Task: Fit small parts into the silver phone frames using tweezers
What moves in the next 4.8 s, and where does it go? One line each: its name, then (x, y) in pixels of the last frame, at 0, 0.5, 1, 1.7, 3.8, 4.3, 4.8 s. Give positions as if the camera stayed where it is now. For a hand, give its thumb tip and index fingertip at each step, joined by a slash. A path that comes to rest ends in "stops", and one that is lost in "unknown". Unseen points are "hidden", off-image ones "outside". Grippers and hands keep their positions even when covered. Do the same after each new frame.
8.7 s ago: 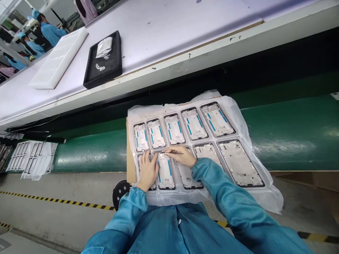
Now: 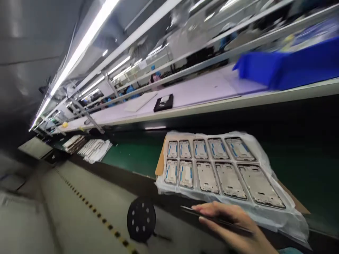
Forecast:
metal tweezers: (217, 219) (216, 213) (214, 206) (182, 196) hidden hidden outside

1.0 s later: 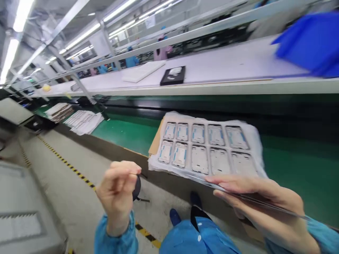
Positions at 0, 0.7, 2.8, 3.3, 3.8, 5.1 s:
metal tweezers: (249, 200) (214, 189) hidden hidden outside outside
left hand: (139, 172)/(134, 161) (167, 174)/(159, 162) unknown
right hand: (215, 194)/(222, 193) (199, 191)/(197, 181) unknown

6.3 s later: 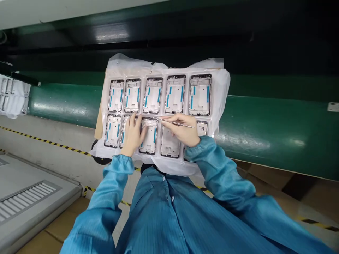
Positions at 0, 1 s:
metal tweezers: (176, 123) (163, 122)
right hand: (161, 123)/(166, 125) (152, 123)/(154, 125)

